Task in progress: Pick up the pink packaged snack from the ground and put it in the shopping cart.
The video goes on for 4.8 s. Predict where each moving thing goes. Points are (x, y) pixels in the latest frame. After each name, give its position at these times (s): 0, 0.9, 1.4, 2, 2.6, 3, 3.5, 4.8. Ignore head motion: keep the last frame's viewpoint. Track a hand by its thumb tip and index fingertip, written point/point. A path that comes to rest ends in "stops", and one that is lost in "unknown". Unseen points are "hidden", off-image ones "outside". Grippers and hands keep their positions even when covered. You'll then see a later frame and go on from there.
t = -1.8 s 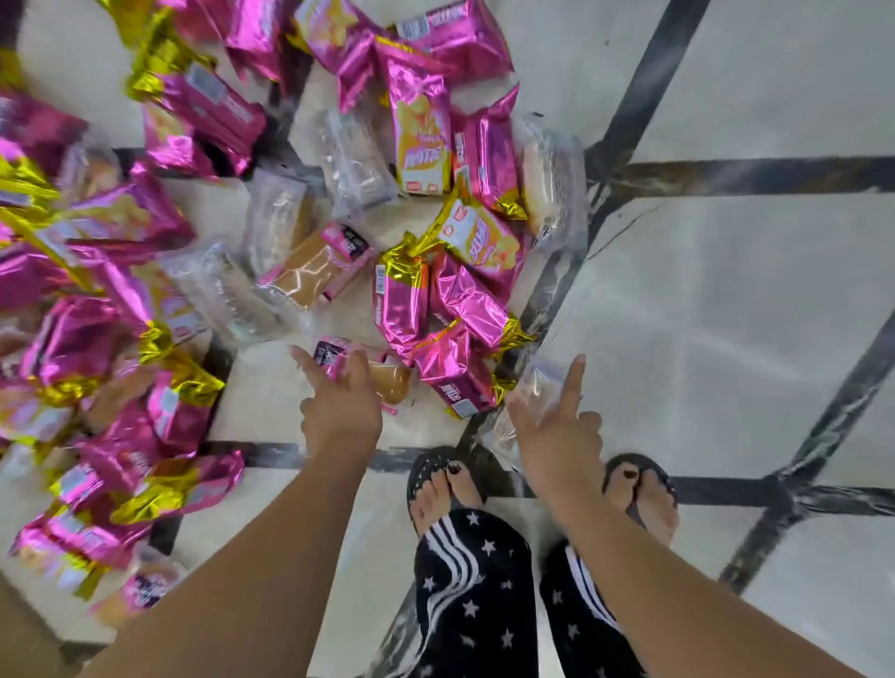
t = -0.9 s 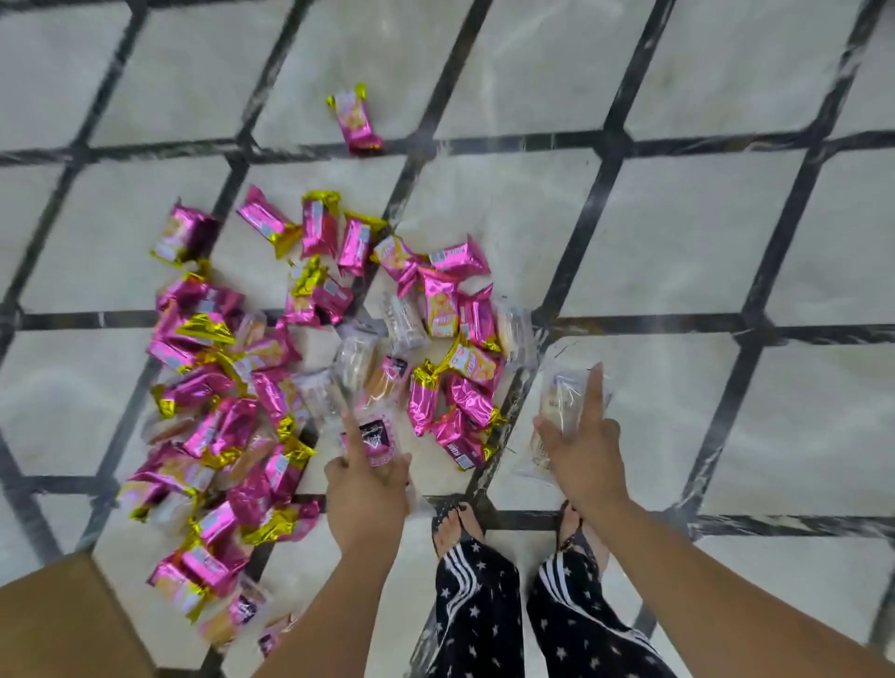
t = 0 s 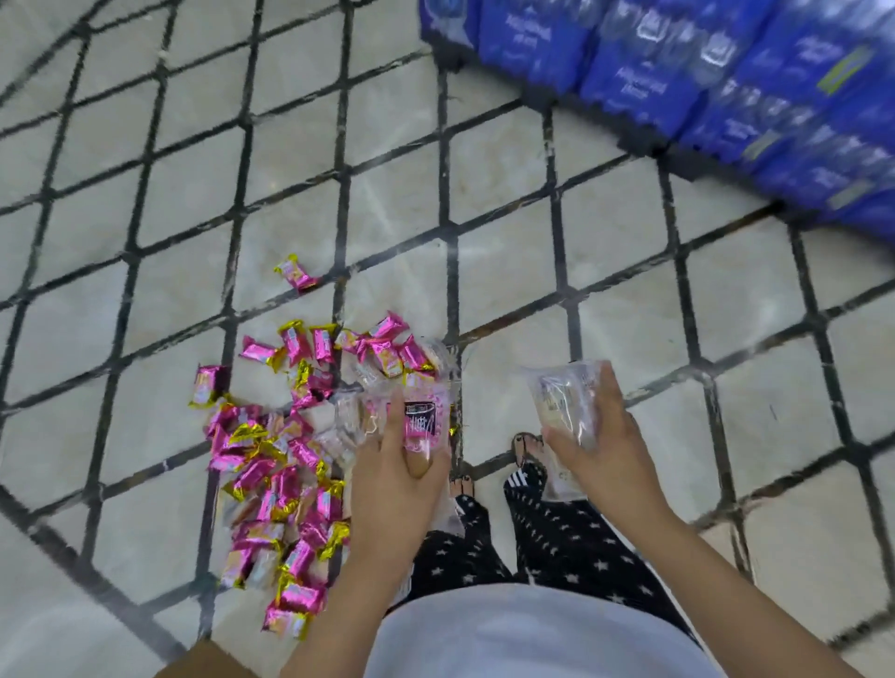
clear cake packet with pink and black label: (421, 433) outside outside outside outside hidden hidden hidden
clear packet of pale pastry: (566, 417) outside outside outside outside hidden hidden hidden
left hand: (443, 446)/(391, 384) outside outside outside outside unknown
right hand: (546, 426)/(607, 358) outside outside outside outside unknown

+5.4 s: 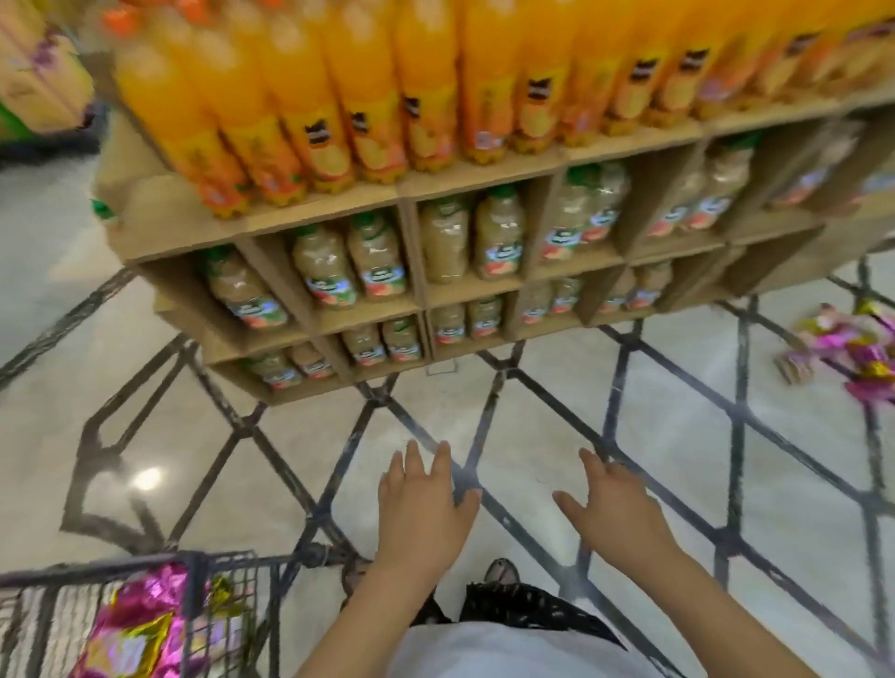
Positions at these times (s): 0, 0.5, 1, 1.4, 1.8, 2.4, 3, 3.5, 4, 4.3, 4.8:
left hand: (475, 480)/(441, 432) (666, 461)/(647, 409) (794, 338)/(789, 294) outside outside outside outside outside outside outside outside
right hand: (556, 483)/(583, 441) (740, 499)/(776, 490) (856, 400)/outside outside outside outside outside outside outside outside outside

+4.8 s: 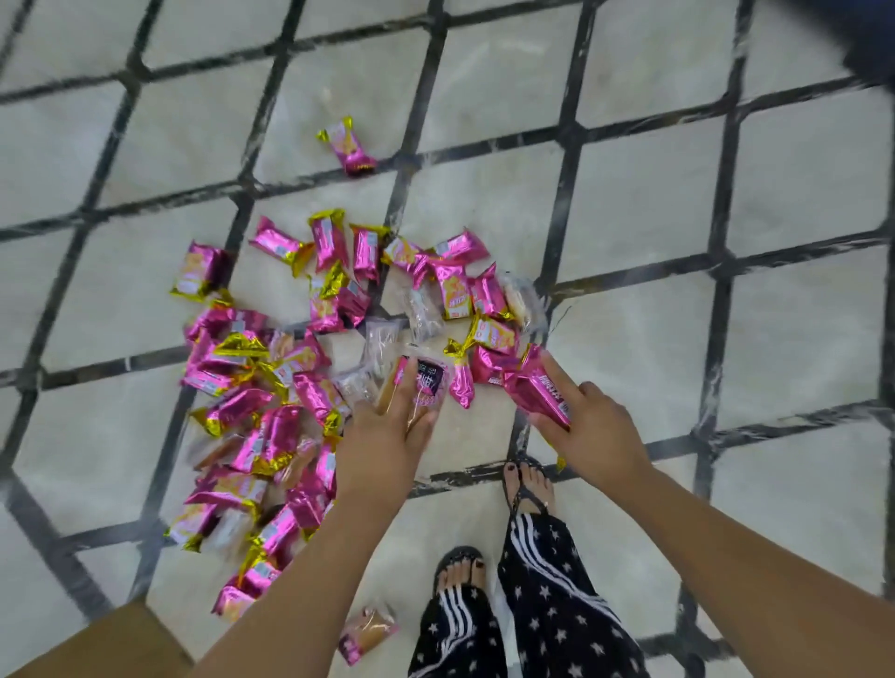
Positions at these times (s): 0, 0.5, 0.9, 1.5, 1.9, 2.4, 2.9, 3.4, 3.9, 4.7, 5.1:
clear cake packet with pink and black label: (418, 390) outside outside outside hidden hidden hidden hidden hidden hidden hidden
pink and gold foil snack packet: (537, 391) outside outside outside outside hidden hidden hidden hidden hidden hidden
left hand: (434, 409)/(409, 354) outside/(782, 671) outside unknown
right hand: (534, 406)/(550, 345) outside outside unknown

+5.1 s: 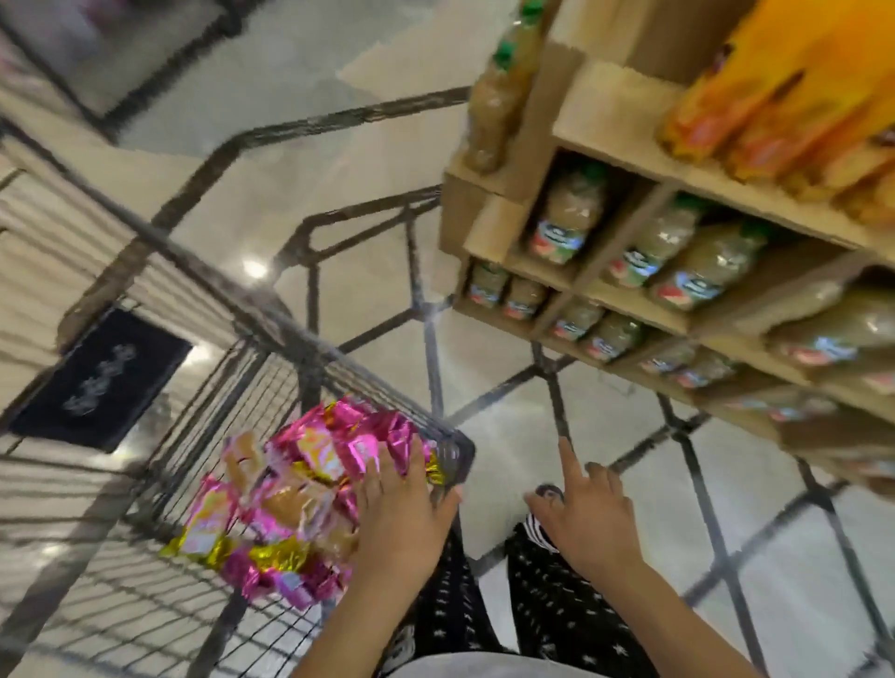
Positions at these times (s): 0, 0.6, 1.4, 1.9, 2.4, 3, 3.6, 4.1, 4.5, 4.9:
left hand: (457, 479)/(412, 427) (876, 611)/(842, 523) outside outside outside outside outside outside outside outside
right hand: (528, 485)/(569, 430) outside outside outside outside outside outside outside outside outside

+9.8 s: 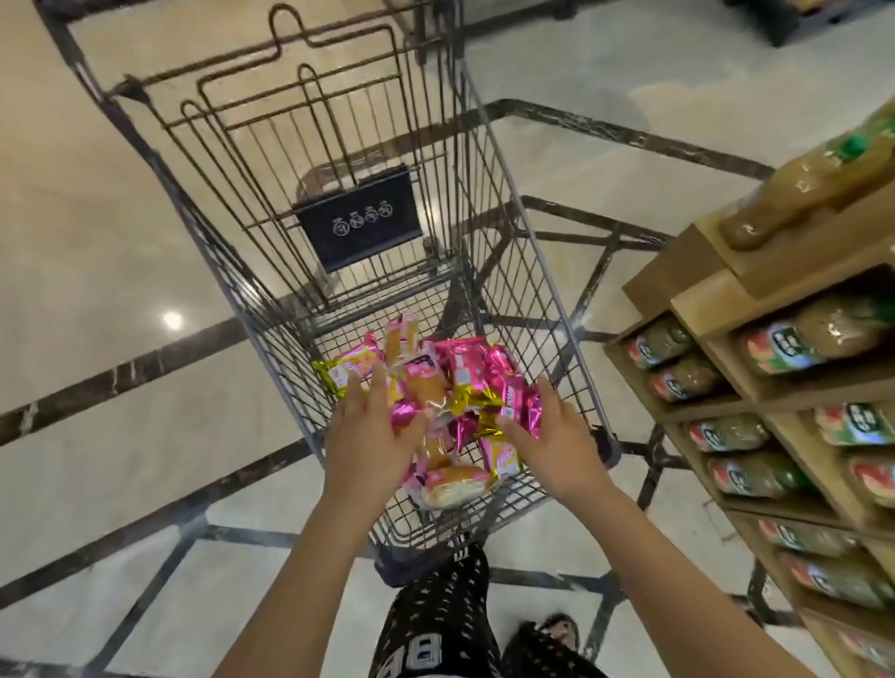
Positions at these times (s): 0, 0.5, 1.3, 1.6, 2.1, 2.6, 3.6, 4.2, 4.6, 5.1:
left hand: (428, 406)/(373, 353) (633, 526)/(615, 449) outside outside outside outside unknown
right hand: (498, 412)/(542, 372) (747, 580)/(797, 550) outside outside outside outside unknown

